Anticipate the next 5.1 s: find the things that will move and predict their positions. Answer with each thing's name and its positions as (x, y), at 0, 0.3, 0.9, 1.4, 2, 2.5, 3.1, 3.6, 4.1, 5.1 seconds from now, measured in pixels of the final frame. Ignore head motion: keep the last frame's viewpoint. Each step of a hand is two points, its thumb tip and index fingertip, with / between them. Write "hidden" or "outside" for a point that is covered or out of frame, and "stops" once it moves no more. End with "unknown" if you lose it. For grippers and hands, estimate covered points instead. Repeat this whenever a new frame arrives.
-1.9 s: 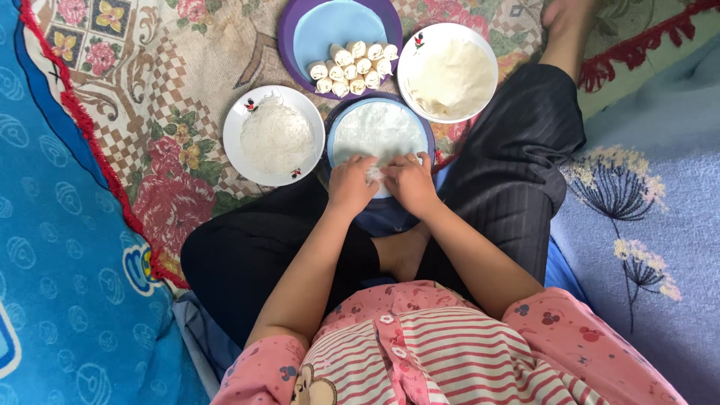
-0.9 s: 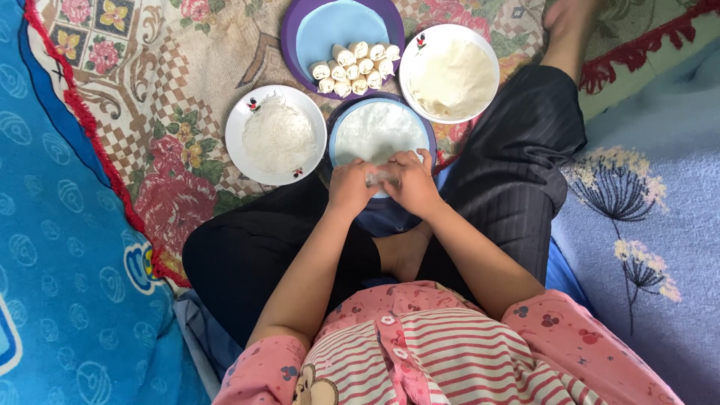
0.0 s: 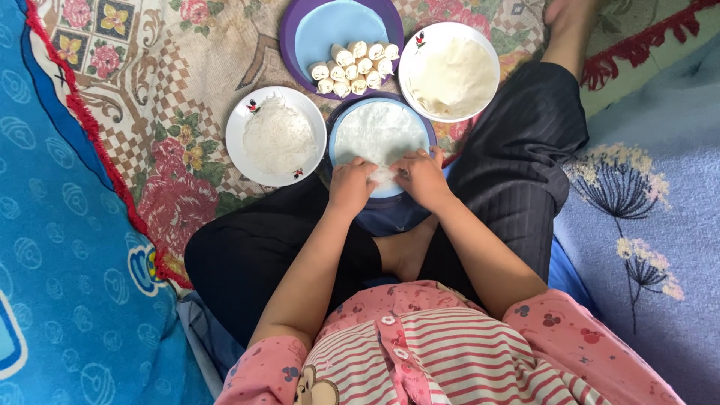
right hand: (397, 181)/(395, 172) (396, 184)/(394, 169) (388, 175)/(385, 165) (385, 181)/(382, 174) (386, 183)/(386, 173) (389, 184)/(388, 167) (388, 184)/(388, 168) (389, 178)/(387, 173) (387, 186)/(387, 161) (389, 180)/(387, 170)

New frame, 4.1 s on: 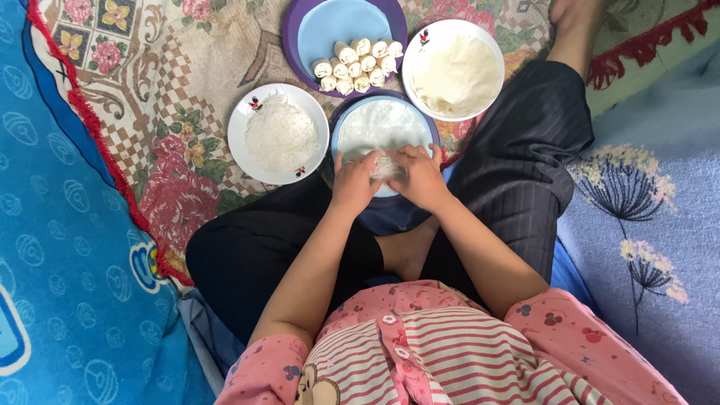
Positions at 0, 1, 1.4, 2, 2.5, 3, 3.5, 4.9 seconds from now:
left hand: (378, 180)/(378, 159) (381, 180)/(380, 165) (379, 176)/(379, 163) (378, 178)/(381, 159) (384, 173)/(379, 154) (413, 194)/(408, 182) (409, 190)/(404, 182) (381, 182)/(377, 180)
right hand: (390, 184)/(389, 159) (392, 178)/(389, 169) (390, 180)/(388, 166) (392, 180)/(390, 171) (413, 154)/(410, 144) (418, 153)/(427, 134) (414, 154)/(421, 135) (373, 138)/(376, 135)

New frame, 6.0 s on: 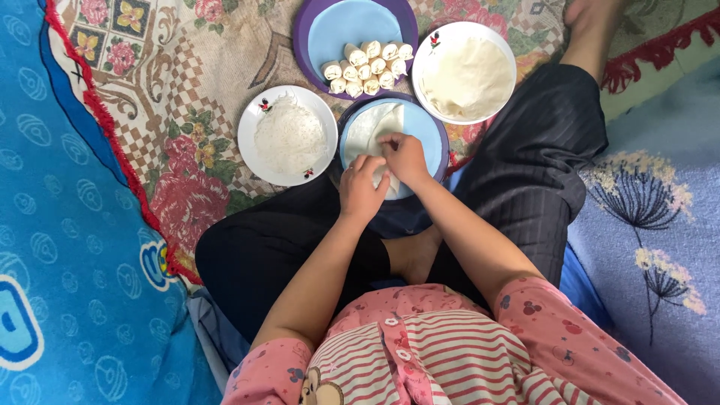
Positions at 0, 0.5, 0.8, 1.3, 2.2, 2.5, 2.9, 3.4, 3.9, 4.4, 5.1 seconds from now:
left hand: (385, 173)/(383, 166) (380, 173)/(379, 169) (377, 173)/(378, 168) (385, 173)/(382, 169) (388, 174)/(387, 169) (389, 178)/(386, 172) (361, 166)/(352, 155) (362, 168)/(356, 152) (383, 169)/(358, 139) (389, 172)/(374, 141) (393, 173)/(392, 155)
right hand: (385, 145)/(380, 141) (392, 168)/(382, 157) (386, 179)/(379, 167) (389, 184)/(385, 171) (395, 178)/(393, 173) (395, 179)/(393, 174) (394, 177)/(391, 173) (389, 178)/(385, 173) (390, 177)/(386, 173) (394, 162)/(389, 154) (394, 136)/(397, 133)

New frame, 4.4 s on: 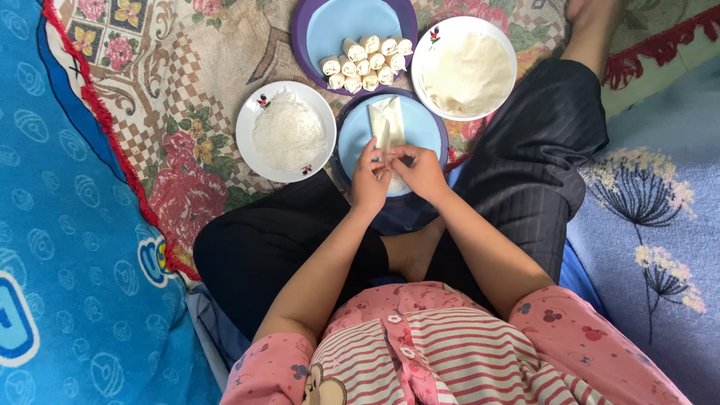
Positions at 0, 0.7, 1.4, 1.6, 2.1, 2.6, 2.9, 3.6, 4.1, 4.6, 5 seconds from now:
left hand: (388, 170)/(373, 139) (392, 171)/(391, 153) (389, 171)/(394, 159) (389, 171)/(394, 159) (394, 173)/(393, 161) (393, 175)/(391, 163) (395, 175)/(394, 159) (392, 173)/(390, 163) (396, 174)/(391, 170) (394, 173)/(393, 152) (394, 174)/(392, 154)
right hand: (393, 160)/(388, 152) (394, 134)/(396, 131) (398, 137)/(399, 134) (397, 137)/(398, 133) (397, 138)/(402, 124) (386, 143)/(382, 143) (376, 118)/(380, 119) (394, 168)/(388, 157) (375, 147)/(382, 147) (386, 130)/(377, 115) (399, 177)/(395, 149)

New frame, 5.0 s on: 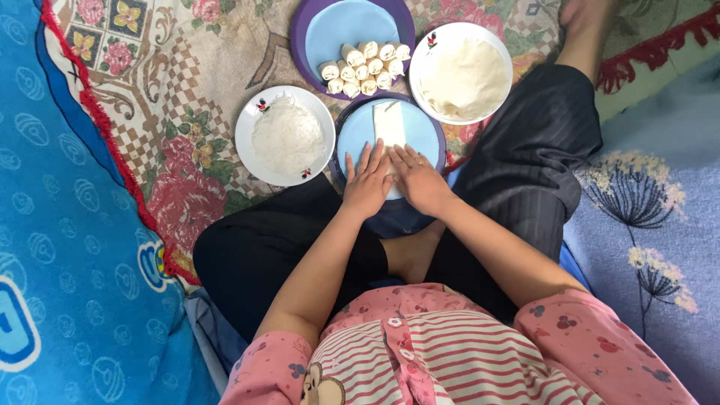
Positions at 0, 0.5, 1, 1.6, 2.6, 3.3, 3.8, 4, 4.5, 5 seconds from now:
left hand: (391, 176)/(389, 156) (392, 176)/(387, 149) (391, 178)/(388, 150) (392, 182)/(396, 158) (396, 201)/(395, 164) (392, 183)/(391, 170) (388, 167)/(382, 162) (388, 165)/(381, 162) stops
right hand: (396, 178)/(391, 151) (402, 198)/(396, 166) (409, 200)/(395, 175) (405, 196)/(397, 177) (401, 182)/(399, 179) (403, 170)/(399, 167) (403, 164)/(398, 159) (402, 161)/(397, 157) (398, 162)/(397, 157) (394, 180)/(392, 162)

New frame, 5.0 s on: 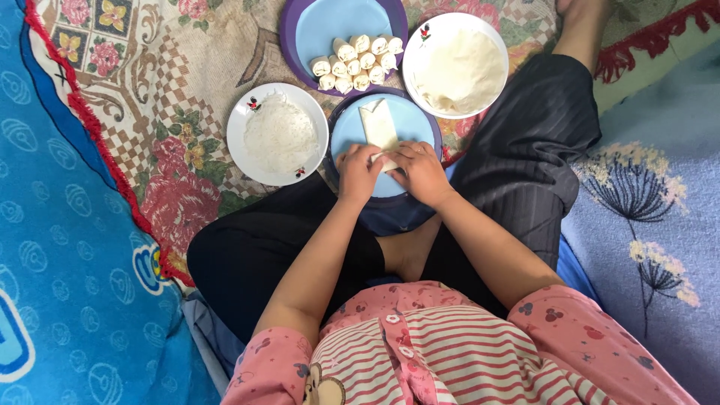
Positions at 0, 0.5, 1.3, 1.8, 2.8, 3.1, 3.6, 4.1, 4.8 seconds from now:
thin white spring roll wrapper: (380, 136) (380, 136) (384, 138) (384, 135) (383, 141) (382, 143) (382, 145) (383, 150) (386, 145)
left hand: (380, 157)/(377, 150) (382, 157)/(379, 158) (383, 170)/(378, 164) (383, 159)/(376, 155) (383, 167)/(379, 161) (383, 170)/(377, 157) (383, 163)/(376, 160) (383, 172)/(376, 160) (382, 153)/(375, 144)
right hand: (390, 174)/(387, 156) (390, 172)/(389, 156) (391, 173)/(390, 156) (389, 164)/(393, 157) (392, 171)/(391, 158) (390, 168)/(390, 156) (389, 164)/(389, 155) (391, 177)/(391, 157) (391, 156)/(393, 149)

